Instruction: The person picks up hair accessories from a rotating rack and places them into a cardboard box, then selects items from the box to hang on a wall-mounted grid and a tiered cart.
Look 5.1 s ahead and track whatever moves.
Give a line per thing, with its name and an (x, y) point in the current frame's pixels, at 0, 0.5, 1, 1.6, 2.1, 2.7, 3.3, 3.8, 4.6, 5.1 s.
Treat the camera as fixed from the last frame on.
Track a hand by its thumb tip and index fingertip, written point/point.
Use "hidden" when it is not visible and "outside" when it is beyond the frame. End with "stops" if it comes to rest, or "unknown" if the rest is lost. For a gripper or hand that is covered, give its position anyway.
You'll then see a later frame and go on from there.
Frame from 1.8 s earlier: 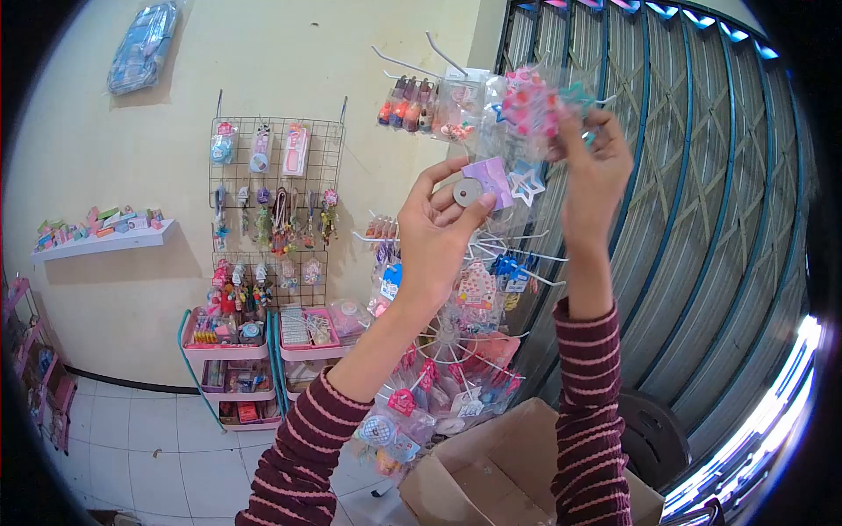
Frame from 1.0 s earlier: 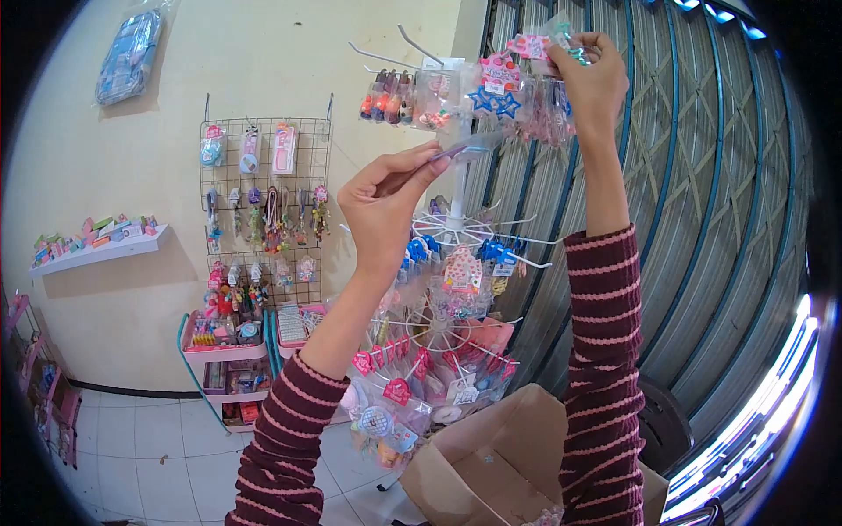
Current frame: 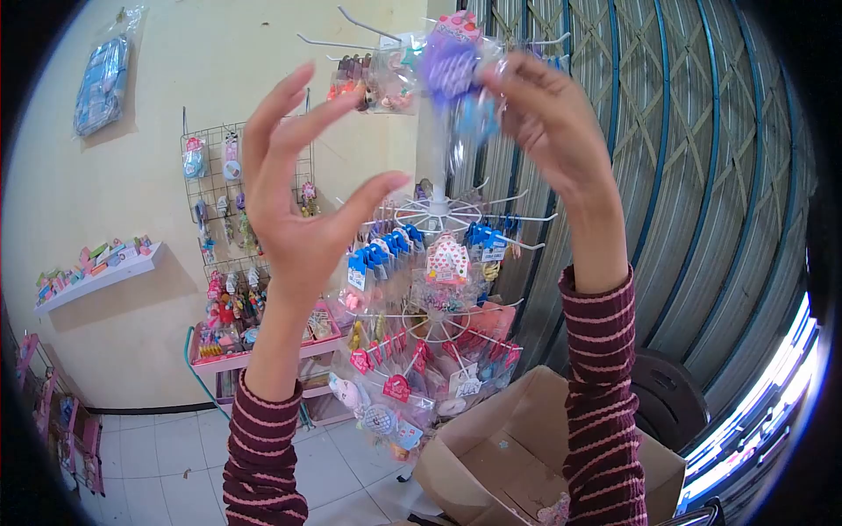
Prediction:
purple-card packet of blue star clips: (460, 84) (480, 34) hidden hidden hidden hidden hidden hidden (472, 50) (472, 50)
heart-card packet with cream charm: hidden hidden hidden hidden hidden (559, 456) (566, 428) (521, 363) (283, 339) (232, 139)
heart-card packet with orange charm: hidden hidden hidden (563, 503) (563, 503) (561, 497) (558, 489) (596, 383) (378, 107) (367, 47)
left hand: (390, 174)/(364, 119) (376, 207)/(372, 193) (463, 429)/(459, 417) (570, 469)/(567, 457) (544, 471)/(542, 458) (560, 454)/(555, 456) (567, 427)/(565, 428) (527, 367)/(507, 348) (280, 342)/(248, 334) (213, 133)/(224, 127)
right hand: (495, 78)/(488, 80) (506, 22)/(512, 21) (573, 282)/(578, 262) (594, 492)/(593, 487) (578, 498)/(587, 492) (569, 456)/(566, 454) (561, 495)/(568, 483) (596, 391)/(595, 392) (370, 141)/(390, 138) (366, 62)/(371, 48)

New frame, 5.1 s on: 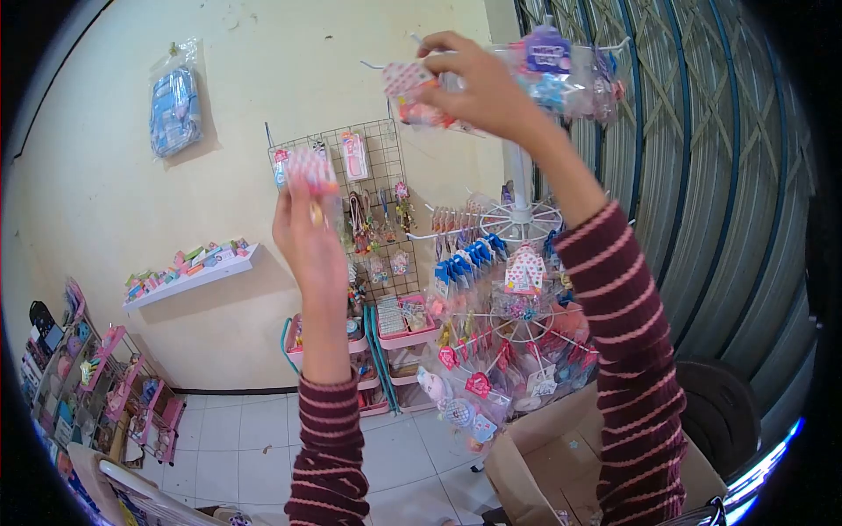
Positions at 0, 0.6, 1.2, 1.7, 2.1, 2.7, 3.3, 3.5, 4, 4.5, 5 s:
heart-card packet with cream charm: (313, 181) (410, 41) (380, 6) (402, 37) (423, 32) (434, 33) (434, 28) (494, 44) (502, 32) (508, 39) (498, 31)
heart-card packet with orange charm: (414, 95) (608, 63) (529, 26) (558, 40) (514, 53) (539, 49) (519, 78) (509, 95) (504, 89) (507, 92) (514, 87)
left hand: (295, 180)/(304, 171) (387, 30)/(393, 42) outside (386, 22)/(398, 35) (410, 18)/(416, 30) (421, 17)/(425, 33) (420, 12)/(427, 26) (481, 26)/(481, 45) (487, 16)/(490, 36) (501, 18)/(499, 29) (489, 14)/(486, 24)
right hand: (422, 98)/(425, 80) (606, 66)/(596, 62) outside (577, 34)/(562, 34) (532, 31)/(527, 52) (543, 22)/(533, 38) (524, 59)/(525, 76) (514, 57)/(515, 87) (510, 61)/(514, 90) stops

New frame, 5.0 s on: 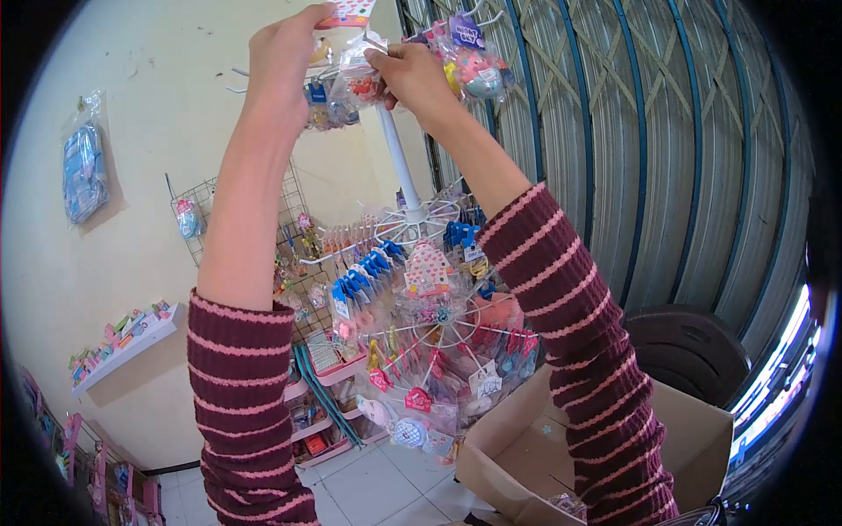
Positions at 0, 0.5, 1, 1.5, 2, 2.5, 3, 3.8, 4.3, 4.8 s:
heart-card packet with cream charm: (342, 20) (365, 35) hidden hidden hidden hidden hidden hidden hidden hidden
heart-card packet with lilac charms: hidden hidden hidden (552, 498) (551, 502) (565, 481) (580, 348) (363, 43) (377, 30) (390, 52)
cow-print packet with round pink case: hidden hidden (564, 522) (564, 522) (574, 503) (585, 483) (622, 380) (546, 364) (558, 366) (558, 363)
left hand: (329, 4)/(331, 17) (351, 12)/(351, 31) (425, 155)/(433, 123) (578, 452)/(575, 453) (535, 509)/(547, 494) (553, 482)/(552, 483) (562, 359)/(558, 357) (335, 42)/(291, 37) (349, 17)/(306, 15) (367, 36)/(334, 29)
right hand: (369, 57)/(373, 80) (373, 56)/(374, 76) (567, 362)/(559, 357) (573, 496)/(570, 492) (550, 521)/(558, 508) (592, 486)/(591, 479) (628, 388)/(627, 385) (555, 366)/(559, 365) (567, 368)/(572, 367) (566, 366)/(573, 366)

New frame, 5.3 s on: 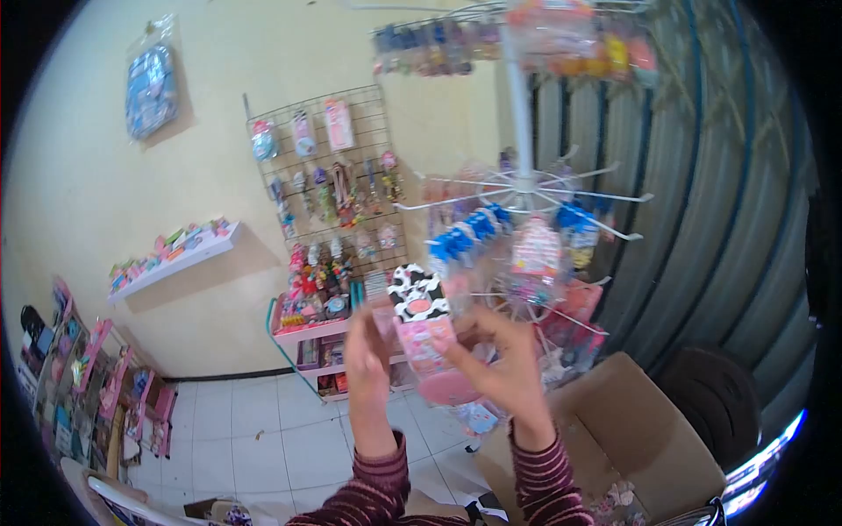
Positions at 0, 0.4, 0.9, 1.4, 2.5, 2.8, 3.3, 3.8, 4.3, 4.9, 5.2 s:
cow-print packet with round pink case: (429, 334) (298, 303) (277, 206) (292, 130) hidden hidden hidden hidden hidden hidden hidden
heart-card packet of pink hair ties: hidden hidden hidden hidden hidden hidden hidden hidden (623, 493) (622, 489) (675, 416)
purple-card packet of pale blue accessories: hidden hidden hidden hidden hidden hidden hidden hidden hidden (635, 505) (684, 449)
left hand: (364, 339)/(368, 300) (310, 351)/(318, 350) (276, 239)/(285, 246) (291, 149)/(294, 154) (311, 269)/(322, 273) (331, 318)/(342, 322) (375, 423)/(377, 430) (654, 472)/(665, 461) (624, 482)/(629, 469) (622, 484)/(618, 480) (665, 417)/(662, 412)
right hand: (441, 342)/(450, 342) (290, 278)/(294, 276) (275, 177)/(280, 183) (290, 107)/(294, 110) (358, 268)/(360, 270) (372, 337)/(377, 338) (404, 410)/(408, 411) (666, 507)/(670, 502) (624, 510)/(633, 504) (636, 504)/(642, 504) (692, 441)/(688, 442)

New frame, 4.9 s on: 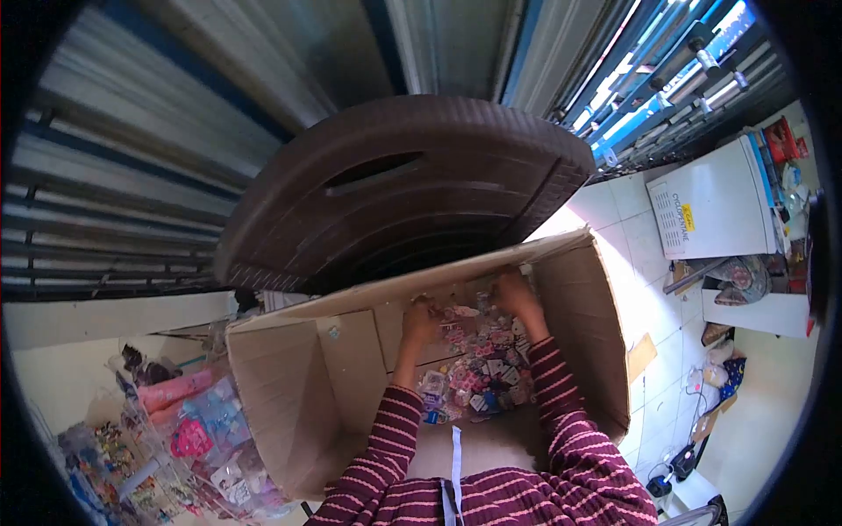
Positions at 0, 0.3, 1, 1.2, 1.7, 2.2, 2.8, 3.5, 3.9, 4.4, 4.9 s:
heart-card packet of pink hair ties: (450, 316) (343, 358) outside outside outside hidden hidden hidden hidden hidden hidden
purple-card packet of pale blue accessories: (489, 300) (428, 342) outside outside hidden hidden hidden hidden hidden hidden hidden
left hand: (443, 313)/(435, 311) (335, 374)/(324, 371) outside outside outside unknown
right hand: (488, 300)/(495, 286) (425, 327)/(422, 318) outside outside unknown

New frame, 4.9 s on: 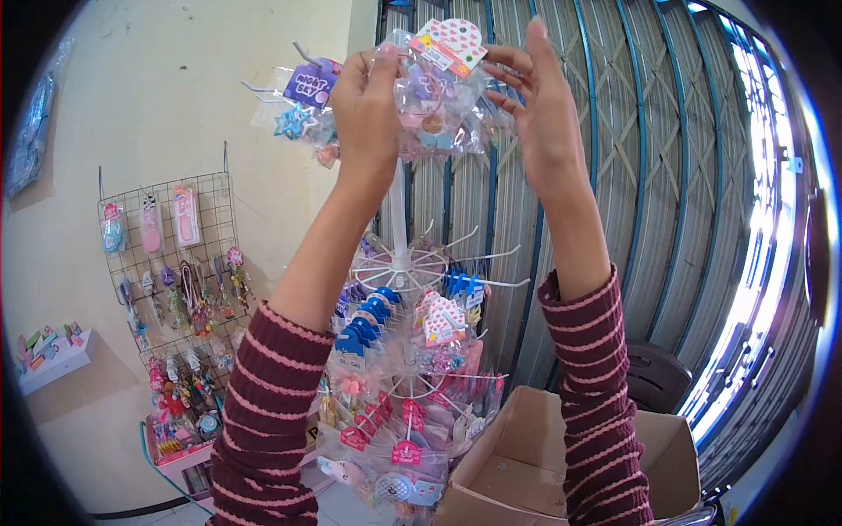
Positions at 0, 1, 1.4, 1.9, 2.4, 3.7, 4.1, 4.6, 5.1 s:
heart-card packet of pink hair ties: (438, 82) (448, 107) hidden hidden hidden hidden hidden hidden hidden
heart-card clear accessory packet: hidden hidden hidden hidden (582, 480) (475, 436) (499, 342) (474, 334) (452, 342)
small purple Night Sky packet: hidden hidden (542, 525) (542, 525) outside (446, 489) (400, 497) (401, 475) (402, 468)
left hand: (384, 47)/(399, 69) (457, 180)/(427, 143) (475, 479)/(483, 467) (575, 467)/(563, 464) outside (422, 475)/(401, 466) (390, 481)/(384, 472) (412, 474)/(384, 444) (382, 480)/(383, 448)
right hand: (500, 43)/(481, 48) (486, 137)/(498, 115) (617, 400)/(613, 385) (582, 461)/(580, 455) (582, 480)/(591, 481) (476, 462)/(475, 453) (489, 374)/(490, 365) (481, 362)/(465, 352) (424, 464)/(425, 432)

